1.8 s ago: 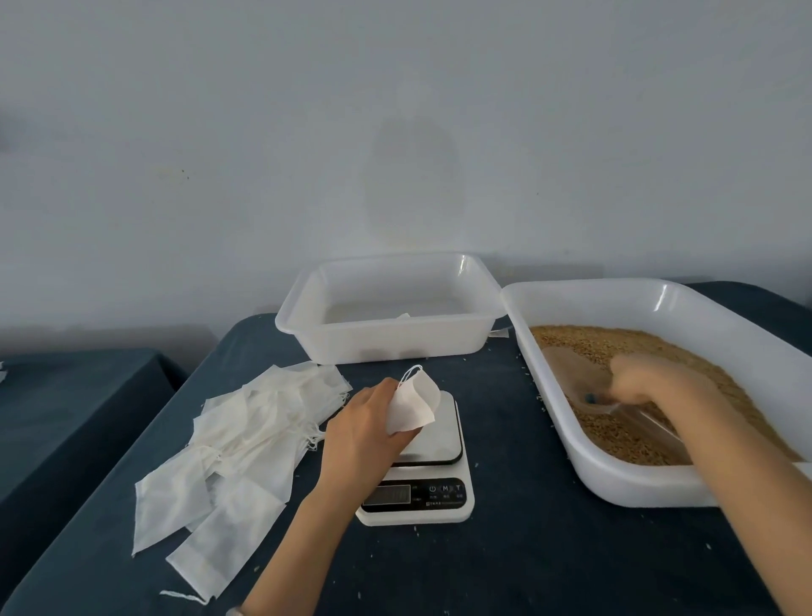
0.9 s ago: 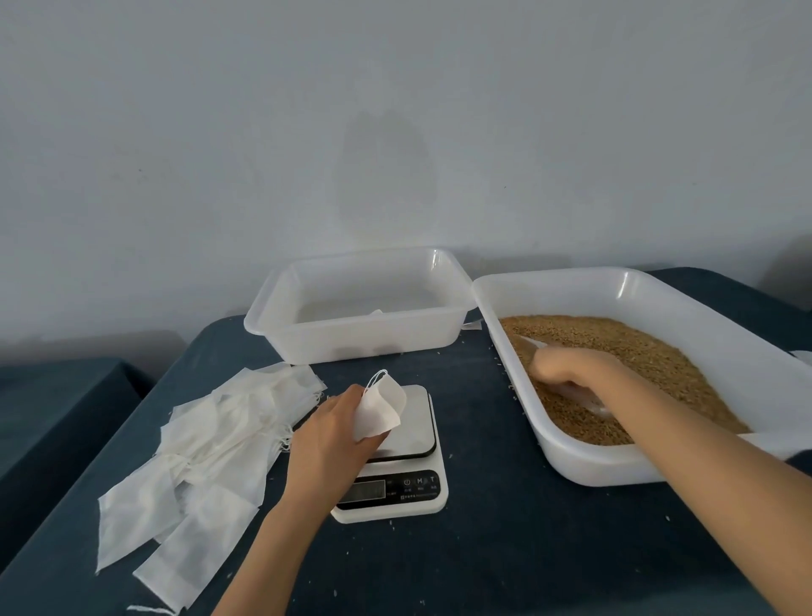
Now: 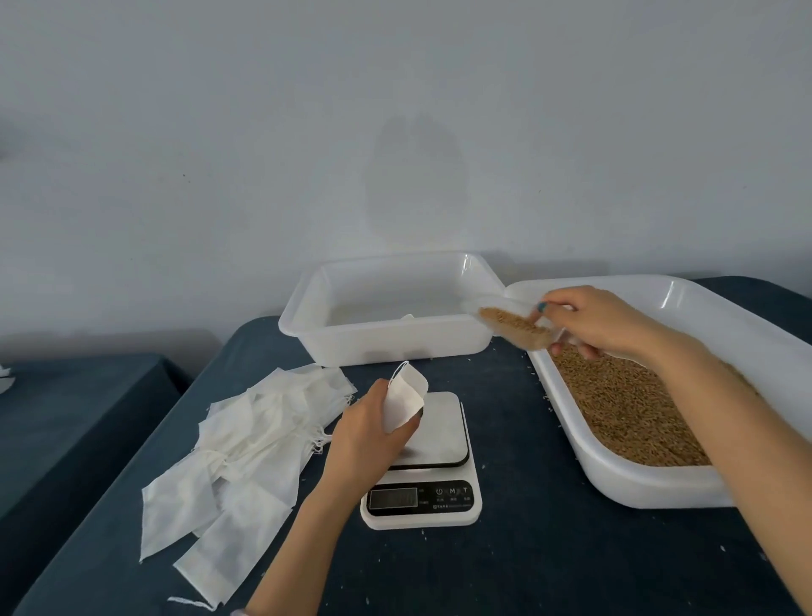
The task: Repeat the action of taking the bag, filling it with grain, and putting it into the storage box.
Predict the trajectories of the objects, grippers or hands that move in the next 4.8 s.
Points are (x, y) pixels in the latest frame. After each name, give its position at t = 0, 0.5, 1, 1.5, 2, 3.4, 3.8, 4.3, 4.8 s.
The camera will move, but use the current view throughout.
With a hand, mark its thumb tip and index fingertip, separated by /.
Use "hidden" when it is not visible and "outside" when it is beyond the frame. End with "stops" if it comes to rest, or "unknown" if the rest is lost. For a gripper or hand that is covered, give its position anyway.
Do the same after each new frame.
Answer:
clear plastic scoop: (553, 333) (505, 364) (493, 359) (497, 357) (596, 350) (618, 400) stops
white drawstring bag: (402, 399) (397, 409) (416, 420) (414, 420) (393, 390) (406, 421) (406, 421) (403, 399) (346, 303)
left hand: (417, 408)/(392, 412) (408, 423)/(387, 405) (436, 428)/(414, 407) (435, 419)/(422, 401) (393, 358)/(416, 363) (342, 391)/(354, 399) (355, 391)/(362, 405) (398, 366)/(388, 374) (315, 291)/(350, 286)
right hand: (543, 306)/(528, 318) (478, 336)/(481, 358) (475, 327)/(491, 348) (480, 323)/(493, 347) (586, 333)/(581, 341) (496, 401)/(505, 432) (498, 402)/(505, 432) (496, 403)/(506, 433) (492, 406)/(500, 435)

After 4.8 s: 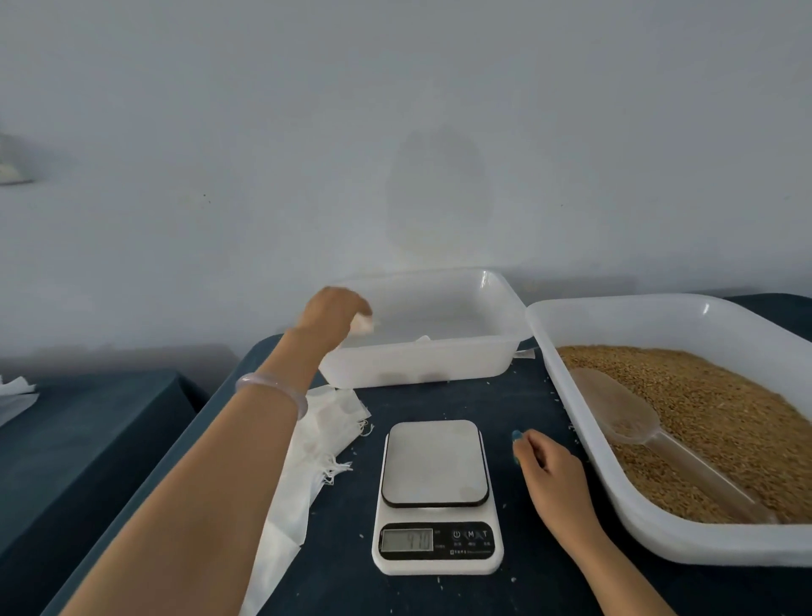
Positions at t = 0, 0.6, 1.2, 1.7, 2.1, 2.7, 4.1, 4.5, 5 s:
white drawstring bag: hidden hidden hidden (319, 384) (421, 403) (438, 436) (427, 445) (424, 453) (419, 448)
left hand: (328, 312)/(364, 306) (277, 397)/(274, 401) (238, 437)/(255, 430) (300, 374)/(293, 364) (410, 428)/(412, 395) (456, 482)/(404, 403) (458, 461)/(449, 429) (454, 464)/(435, 449) (429, 463)/(415, 444)
right hand: (513, 438)/(522, 470) (510, 437)/(520, 470) (510, 439)/(518, 469) (511, 440)/(516, 471) (497, 434)/(481, 452) (460, 421)/(453, 422) (448, 457)/(449, 434) (441, 451)/(434, 441) (629, 402)/(659, 412)

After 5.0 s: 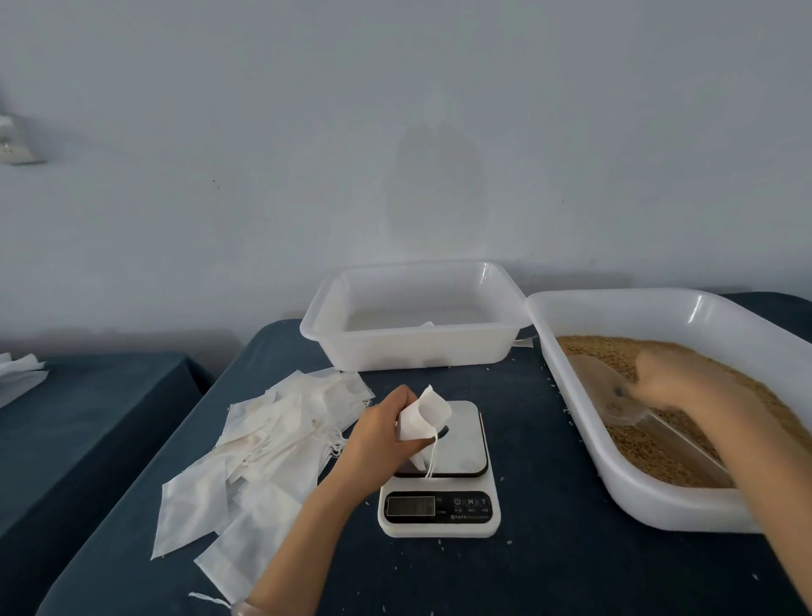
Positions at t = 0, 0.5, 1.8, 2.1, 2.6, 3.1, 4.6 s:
clear plastic scoop: (639, 411) (632, 390) (614, 334) (544, 351) (521, 360) (510, 353) hidden
white drawstring bag: (424, 422) (423, 421) (413, 409) (414, 411) (427, 418) (437, 423) (427, 405)
left hand: (433, 436)/(421, 418) (436, 433)/(420, 419) (421, 417)/(420, 398) (421, 423)/(416, 397) (442, 430)/(431, 400) (459, 435)/(443, 400) (424, 372)/(420, 388)
right hand: (621, 386)/(649, 395) (614, 393)/(637, 391) (608, 342)/(620, 345) (548, 359)/(545, 350) (518, 368)/(513, 345) (512, 360)/(507, 335) (512, 374)/(510, 357)

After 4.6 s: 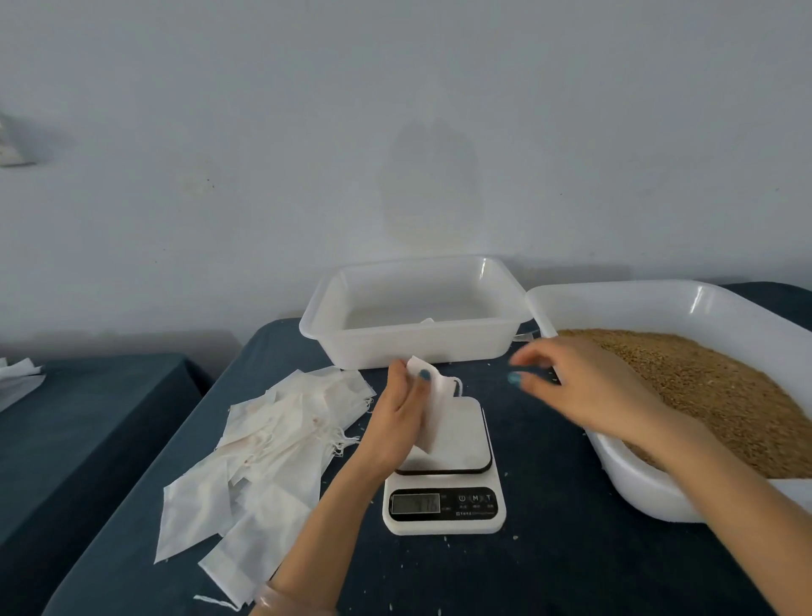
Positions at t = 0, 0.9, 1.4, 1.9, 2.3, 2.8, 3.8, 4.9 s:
white drawstring bag: (430, 403) (442, 418) (442, 421) (442, 421) (443, 425) (390, 286) hidden hidden
left hand: (426, 369)/(422, 385) (412, 390)/(415, 384) (375, 381)/(392, 378) (393, 387)/(411, 381) (444, 400)/(442, 376) (382, 273)/(385, 274) (305, 400)/(286, 395) (218, 414)/(230, 423)
right hand: (515, 369)/(512, 352) (477, 396)/(468, 386) (524, 393)/(512, 391) (523, 390)/(510, 391) (524, 393)/(510, 393) (522, 395)/(506, 399) (516, 397)/(501, 405) (516, 398)/(499, 406)

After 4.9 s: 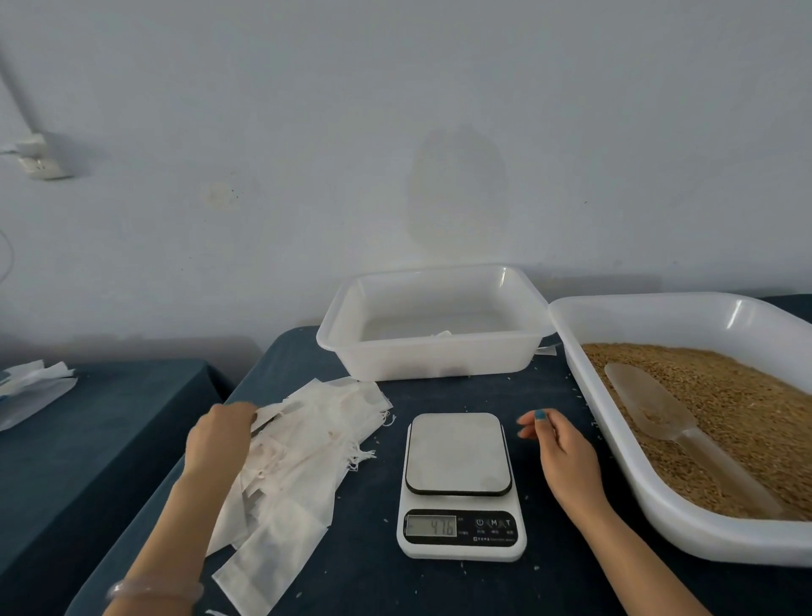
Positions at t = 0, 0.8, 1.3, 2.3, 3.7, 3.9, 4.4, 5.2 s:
clear plastic scoop: (686, 433) (686, 433) (686, 433) (686, 433) (683, 431) (680, 430) (692, 371) (685, 392)
white drawstring bag: (268, 415) (464, 418) (472, 422) (456, 429) (418, 415) stops
left hand: (235, 423)/(246, 432) (462, 407)/(446, 411) (458, 417)/(457, 406) (442, 399)/(439, 394) (436, 418)/(419, 410) stops
right hand: (537, 416)/(519, 424) (463, 412)/(472, 399) (476, 405)/(483, 402) (455, 432)/(462, 433) (673, 394)/(690, 401) (673, 432)/(685, 426) (695, 390)/(704, 372) (673, 377)/(678, 399)

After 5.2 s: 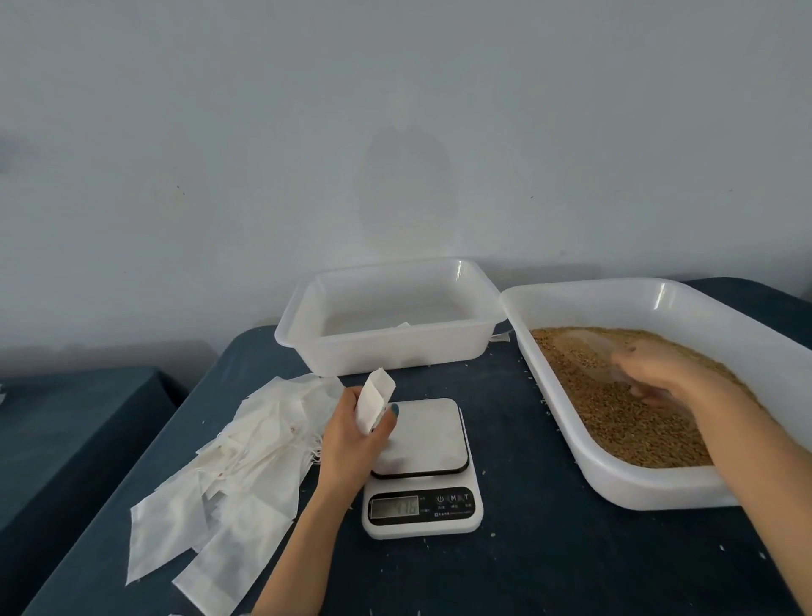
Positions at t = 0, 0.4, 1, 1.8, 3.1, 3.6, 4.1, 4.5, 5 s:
clear plastic scoop: (618, 366) (561, 333) (485, 364) (484, 357) (614, 402) stops
white drawstring bag: (373, 403) (384, 398) (394, 407) (406, 413) (419, 418) stops
left hand: (393, 405)/(375, 397) (402, 401)/(391, 395) (412, 415)/(395, 397) (435, 415)/(421, 389) (399, 393)/(409, 393) (350, 387)/(362, 392) (351, 393)/(364, 403) (371, 391)/(383, 393) (382, 397)/(382, 391)
right hand: (608, 353)/(613, 373) (558, 318)/(544, 322) (467, 345)/(459, 360) (471, 336)/(470, 352) (604, 372)/(617, 388) (464, 379)/(464, 391) (481, 416)/(491, 442) (480, 417)/(489, 443) (477, 420)/(481, 443)

